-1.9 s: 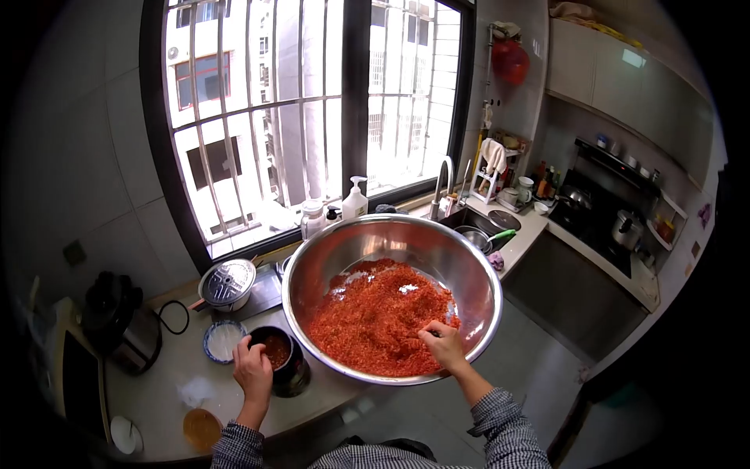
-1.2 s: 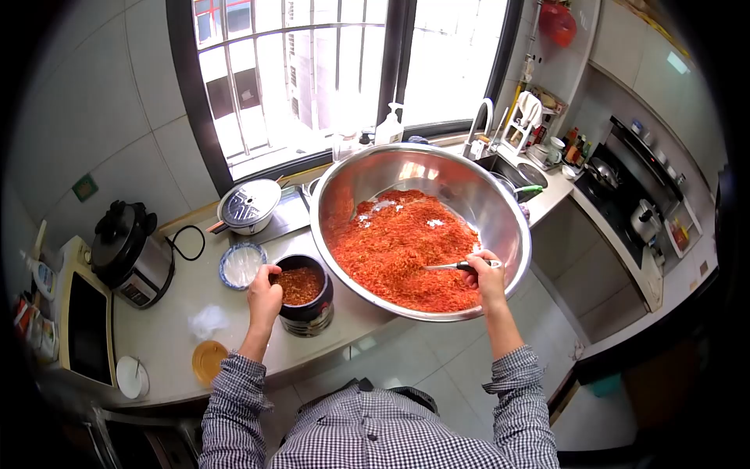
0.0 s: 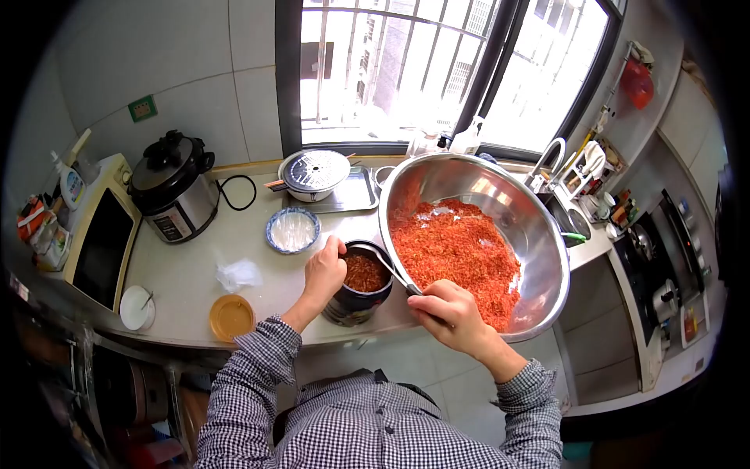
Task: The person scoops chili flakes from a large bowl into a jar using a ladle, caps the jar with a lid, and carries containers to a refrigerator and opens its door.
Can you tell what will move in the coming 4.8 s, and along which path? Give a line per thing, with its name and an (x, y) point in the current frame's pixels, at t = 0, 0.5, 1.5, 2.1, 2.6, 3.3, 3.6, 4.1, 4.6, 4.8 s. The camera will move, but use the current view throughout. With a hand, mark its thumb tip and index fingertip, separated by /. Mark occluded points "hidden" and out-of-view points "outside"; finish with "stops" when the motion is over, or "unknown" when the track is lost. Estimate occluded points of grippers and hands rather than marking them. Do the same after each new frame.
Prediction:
steel ladle with black handle: (396, 277) (470, 256) (477, 278) (457, 252) (392, 268) (394, 270) (391, 267) (384, 266) stops
left hand: (335, 259)/(339, 248) (336, 263)/(339, 252) (335, 259)/(338, 253) (335, 261)/(338, 255) (335, 258)/(338, 254) (336, 257)/(338, 253) (336, 259)/(339, 254) (337, 258)/(340, 255) (354, 235)/(358, 236) (352, 236)/(356, 239)
right hand: (419, 310)/(417, 304) (503, 272)/(502, 267) (512, 277)/(511, 278) (502, 244)/(500, 245) (419, 297)/(416, 292) (423, 257)/(422, 262) (413, 259)/(415, 263) (388, 260)/(399, 263) (392, 239)/(395, 245) (398, 251)/(400, 257)

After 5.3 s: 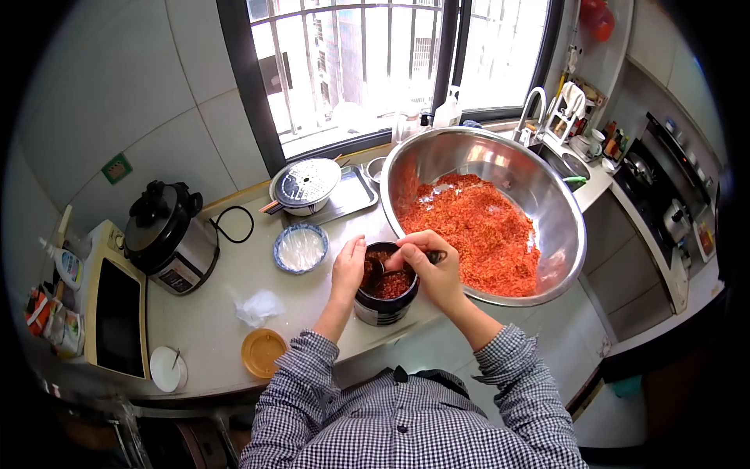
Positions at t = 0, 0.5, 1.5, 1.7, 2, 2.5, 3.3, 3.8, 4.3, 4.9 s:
steel ladle with black handle: (395, 265) (399, 266) (400, 256) (403, 249) (390, 255) (396, 265) (407, 276) (403, 273) (417, 278) (401, 277)
left hand: (359, 244)/(363, 241) (354, 247)/(361, 248) (358, 235)/(357, 234) (368, 233)/(376, 238) (365, 240)/(375, 244) (358, 247)/(362, 258) (380, 239)/(386, 241) (356, 257)/(360, 257) (364, 249)/(358, 245) (363, 256)/(368, 254)
right hand: (405, 246)/(405, 253) (418, 234)/(416, 239) (421, 191)/(420, 190) (425, 198)/(424, 196) (399, 246)/(397, 244) (414, 247)/(412, 243) (414, 250)/(414, 244) (415, 238)/(413, 234) (436, 242)/(434, 239) (417, 243)/(414, 242)

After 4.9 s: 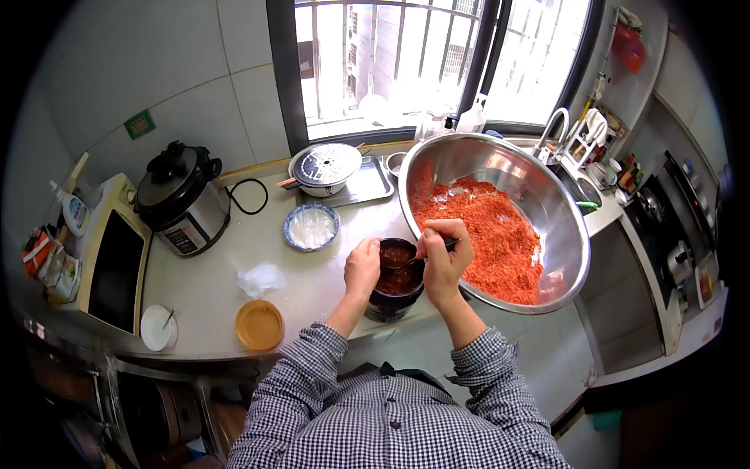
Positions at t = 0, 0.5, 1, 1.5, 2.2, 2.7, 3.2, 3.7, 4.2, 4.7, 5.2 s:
steel ladle with black handle: (411, 260) (404, 248) (443, 259) (505, 244) (516, 237) (509, 220) (427, 259) (478, 237) (516, 232) (517, 245) (515, 243)
left hand: (375, 240)/(379, 239) (373, 235)/(376, 236) (370, 228)/(372, 230) stops
right hand: (431, 230)/(429, 228) (401, 249)/(409, 239) (464, 285)/(460, 276) (511, 255)/(510, 250) (539, 234)/(536, 233) (544, 215)/(539, 214) (452, 284)/(448, 277) (514, 245)/(509, 240) (513, 247)/(514, 242) (537, 243)/(535, 240) (541, 239)/(538, 238)

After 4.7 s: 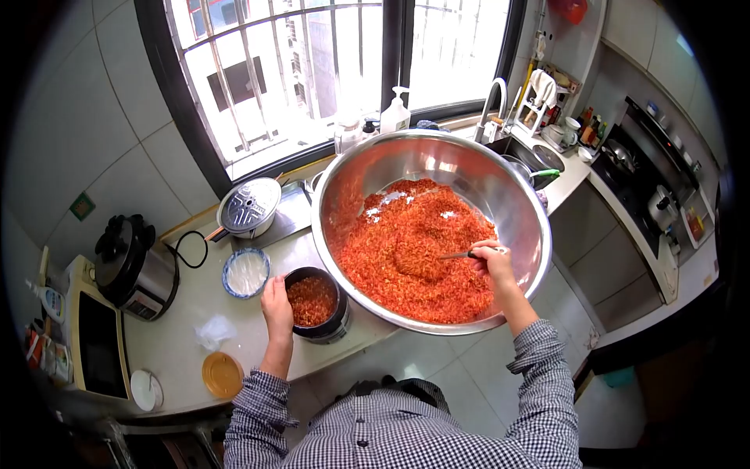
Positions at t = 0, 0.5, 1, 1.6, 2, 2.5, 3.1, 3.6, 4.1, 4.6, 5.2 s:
steel ladle with black handle: (452, 256) (443, 260) (440, 263) (392, 264) (319, 320) (325, 309) (399, 265) (424, 273) (436, 267) (408, 256) (332, 313)
right hand: (477, 249)/(474, 246) (474, 250)/(471, 249) (472, 254)/(468, 252) (441, 247)/(435, 243) (348, 346)/(336, 346) (352, 328)/(345, 322) (443, 268)/(438, 264) (446, 267)/(444, 267) (472, 259)/(467, 256) (458, 243)/(450, 241) (364, 336)/(352, 330)

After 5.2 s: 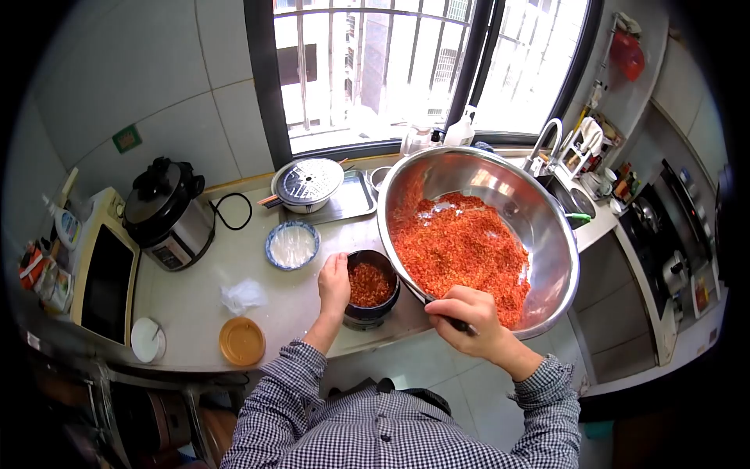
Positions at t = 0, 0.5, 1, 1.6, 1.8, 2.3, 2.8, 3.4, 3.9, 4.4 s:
steel ladle with black handle: (415, 291) (405, 283) (402, 282) (470, 272) (504, 278) (493, 292) (500, 276) (447, 264) (411, 286) (407, 280)
right hand: (440, 318)/(433, 310) (427, 292)/(425, 285) (422, 287)/(419, 281) (494, 308)/(495, 298) (510, 302)/(510, 294) (513, 293)/(511, 292) (529, 274)/(527, 274) (484, 261)/(479, 259) (435, 311)/(434, 299) (427, 278)/(425, 276)

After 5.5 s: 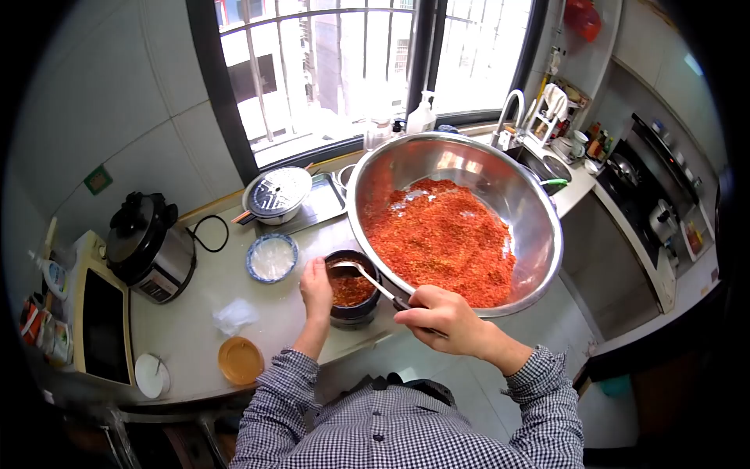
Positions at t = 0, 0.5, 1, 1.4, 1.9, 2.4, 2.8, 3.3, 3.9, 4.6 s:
steel ladle with black handle: (379, 286) (458, 223) (469, 245) (470, 246) (463, 234) (378, 285) (389, 279) (388, 277) (495, 253) (492, 256)
right hand: (411, 323)/(402, 318) (468, 244)/(466, 235) (493, 235)/(490, 236) (499, 237)/(495, 236) (503, 224)/(497, 222) (408, 306)/(402, 300) (418, 286)/(417, 281) (416, 280)/(412, 278) (507, 260)/(506, 257) (517, 250)/(514, 249)

